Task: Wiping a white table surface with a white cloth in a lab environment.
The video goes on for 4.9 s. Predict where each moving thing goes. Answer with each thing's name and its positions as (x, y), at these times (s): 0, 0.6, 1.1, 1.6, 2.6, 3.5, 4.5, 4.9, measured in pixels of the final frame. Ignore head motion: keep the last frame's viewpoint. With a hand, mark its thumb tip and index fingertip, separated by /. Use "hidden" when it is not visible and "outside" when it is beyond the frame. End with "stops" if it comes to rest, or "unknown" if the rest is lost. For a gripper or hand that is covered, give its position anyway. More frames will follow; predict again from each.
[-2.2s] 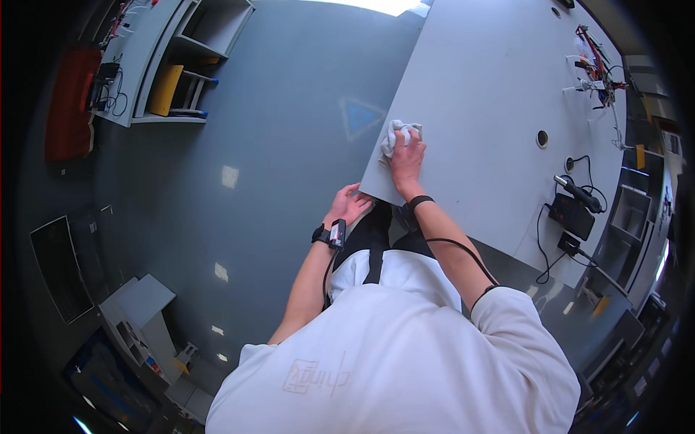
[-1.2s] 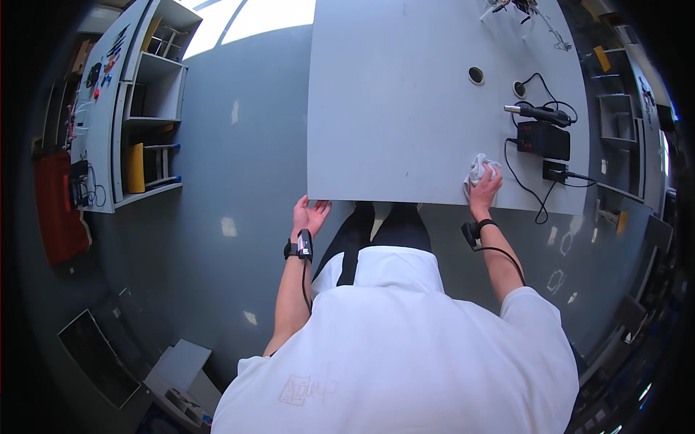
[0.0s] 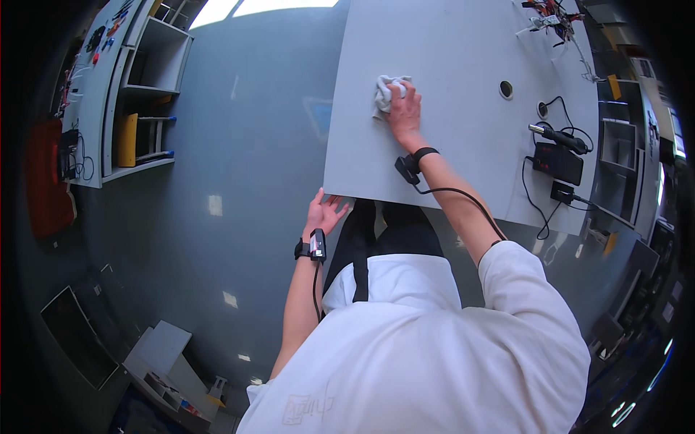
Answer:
white cloth: (389, 93) (495, 181) (467, 93) (318, 93) (472, 91) (409, 173) (422, 97) (420, 75)
left hand: (321, 188)/(332, 185) (312, 193)/(324, 192) (322, 175)/(329, 177) (334, 173)/(339, 182) (321, 152)/(330, 160) (247, 128)/(263, 127) (310, 30)/(325, 51) (338, 15)/(345, 39)
right hand: (389, 107)/(391, 87) (488, 179)/(505, 176) (451, 90)/(471, 90) (313, 109)/(309, 92) (462, 85)/(477, 87) (398, 169)/(416, 169) (409, 90)/(425, 96) (408, 74)/(425, 71)

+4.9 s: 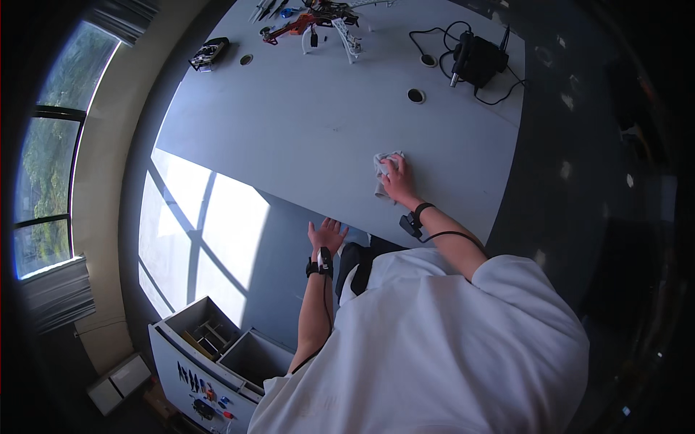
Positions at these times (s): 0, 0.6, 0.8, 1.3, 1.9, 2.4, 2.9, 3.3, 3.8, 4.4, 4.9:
white cloth: (387, 168) (474, 208) (453, 189) (338, 146) (425, 203) (431, 222) (305, 168) (304, 153) (470, 192) (458, 154) (317, 147)
left hand: (310, 221)/(332, 217) (305, 204)/(331, 212) unknown
right hand: (384, 178)/(384, 163) (469, 208)/(484, 201) (447, 192)/(465, 184) (330, 163)/(334, 142) (421, 213)/(430, 197) (423, 227)/(438, 219) (304, 186)/(300, 170) (297, 170)/(297, 157) (467, 187)/(478, 187) (452, 153)/(461, 148) (312, 163)/(310, 149)

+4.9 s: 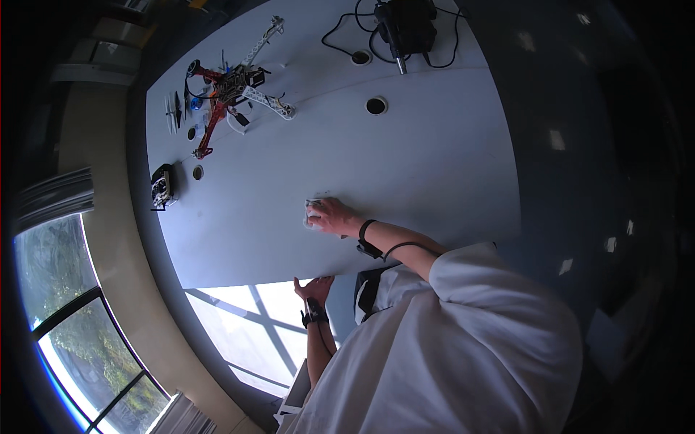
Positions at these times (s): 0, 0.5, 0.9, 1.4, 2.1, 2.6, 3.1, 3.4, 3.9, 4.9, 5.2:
white cloth: (315, 213) (427, 155) (406, 134) (289, 213) (370, 124) (317, 161) (299, 209) (347, 131) (346, 134) (364, 123) (348, 128)
right hand: (320, 229)/(311, 219) (419, 159)/(424, 149) (399, 136)/(404, 126) (295, 226)/(287, 215) (364, 133)/(365, 122) (318, 174)/(313, 161) (305, 221)/(297, 214) (343, 139)/(343, 131) (343, 143)/(341, 135) (358, 127)/(358, 120) (342, 130)/(344, 123)

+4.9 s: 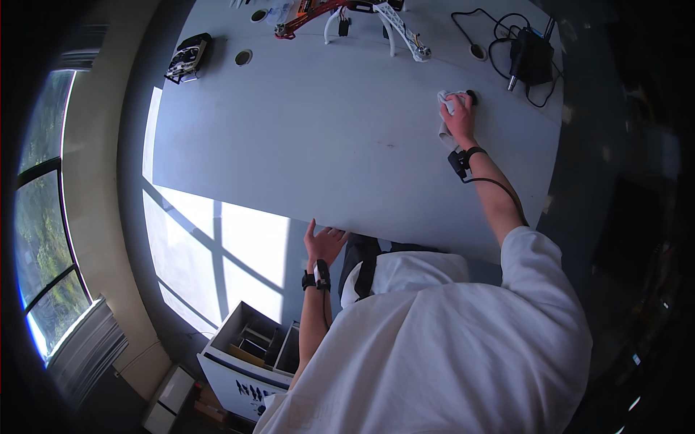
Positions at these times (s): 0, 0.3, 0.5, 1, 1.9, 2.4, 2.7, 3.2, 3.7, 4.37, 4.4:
white cloth: (450, 106) (433, 100) (378, 116) (329, 201) (404, 119) (326, 203) (390, 161) (398, 101) (314, 202) (413, 106) (409, 100)
right hand: (441, 105)/(446, 100) (426, 99)/(432, 94) (371, 129)/(373, 119) (334, 215)/(326, 208) (394, 124)/(399, 117) (332, 214)/(324, 208) (388, 174)/(386, 164) (392, 104)/(396, 92) (321, 210)/(307, 203) (407, 110)/(410, 99) (404, 104)/(407, 93)

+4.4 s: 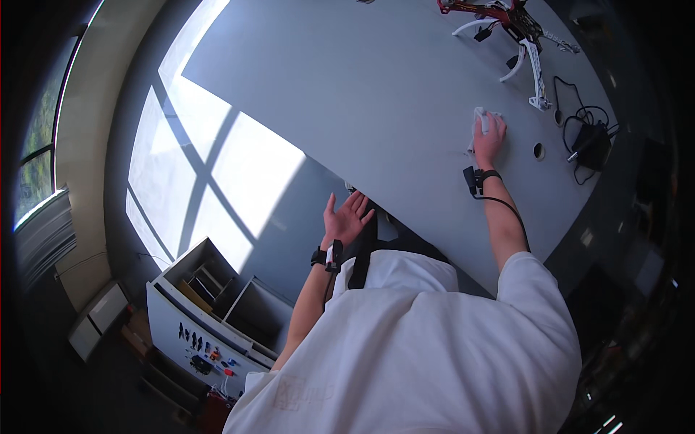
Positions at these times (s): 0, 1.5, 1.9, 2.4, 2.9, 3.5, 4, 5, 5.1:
white cloth: (484, 122) (442, 89) (350, 180) (421, 72) (395, 95) (358, 138) (395, 82) (382, 96) (358, 130)
left hand: (335, 194)/(361, 191) (334, 197)/(362, 191) (335, 194)/(364, 190) (335, 192)/(364, 191) (336, 194)/(364, 189) (330, 176)/(357, 176) (306, 160)/(331, 160) (282, 139)/(302, 144) (281, 136)/(300, 148)
right hand: (478, 121)/(486, 114) (435, 94)/(439, 81) (353, 190)/(343, 182) (414, 75)/(416, 63) (394, 105)/(390, 92) (360, 152)/(350, 139) (388, 88)/(389, 76) (376, 108)/(376, 93) (358, 146)/(351, 129)

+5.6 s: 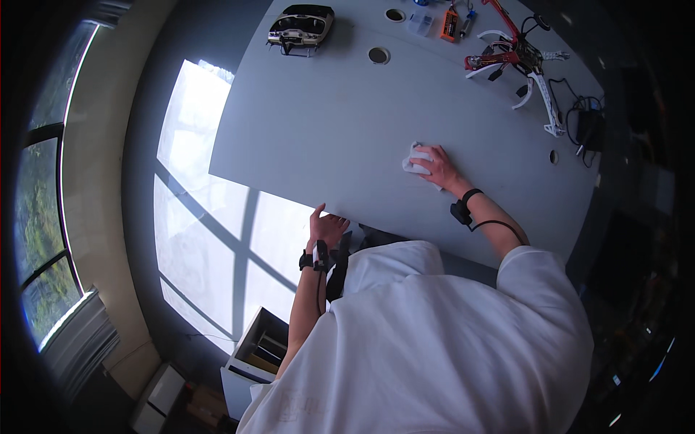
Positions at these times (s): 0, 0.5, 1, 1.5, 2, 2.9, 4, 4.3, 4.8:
white cloth: (419, 159) (416, 107) (364, 211) (428, 124) (393, 147) (431, 188) (411, 110) (427, 109) (354, 204)
left hand: (324, 203)/(342, 210) (321, 204)/(340, 207) (326, 198)/(344, 199) (331, 198)/(344, 198) (332, 199)/(344, 201) (323, 198)/(319, 180) (341, 202)/(326, 178) unknown
right hand: (420, 173)/(413, 161) (411, 115)/(413, 104) (371, 225)/(359, 219) (421, 135)/(421, 122) (389, 160)/(388, 146) (426, 199)/(427, 185) (407, 117)/(407, 106) (420, 114)/(424, 103) (355, 217)/(347, 205)

